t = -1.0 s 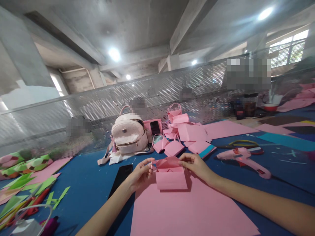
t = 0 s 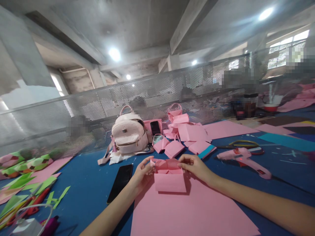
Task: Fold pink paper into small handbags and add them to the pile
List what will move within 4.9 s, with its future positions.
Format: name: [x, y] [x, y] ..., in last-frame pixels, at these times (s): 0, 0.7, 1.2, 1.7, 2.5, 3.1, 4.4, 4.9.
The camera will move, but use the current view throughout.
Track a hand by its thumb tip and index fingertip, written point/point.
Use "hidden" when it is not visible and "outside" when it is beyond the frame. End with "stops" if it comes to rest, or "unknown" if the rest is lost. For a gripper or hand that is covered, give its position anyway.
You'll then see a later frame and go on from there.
pink hot glue gun: [243, 158] [243, 158] [243, 158] [243, 158] [243, 158] [243, 158] [243, 158] [223, 156]
left hand: [154, 163]/[153, 157] [155, 165]/[154, 161] [156, 164]/[155, 162] [159, 166]/[159, 166] [157, 165]/[157, 166] [159, 168]/[159, 170] [157, 167]/[157, 168] [159, 169]/[158, 170]

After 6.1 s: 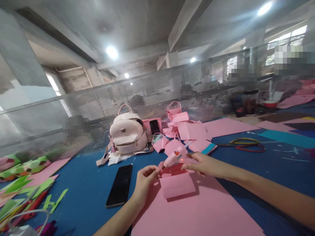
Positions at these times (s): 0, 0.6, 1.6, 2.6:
pink hot glue gun: [178, 157] [179, 158] [180, 164] [180, 164]
right hand: [180, 165]/[178, 159] [182, 165]/[178, 163] [181, 168]/[188, 170] [181, 170]/[181, 170]

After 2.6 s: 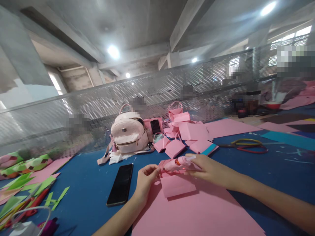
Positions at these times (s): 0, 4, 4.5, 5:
pink hot glue gun: [181, 164] [239, 158] stops

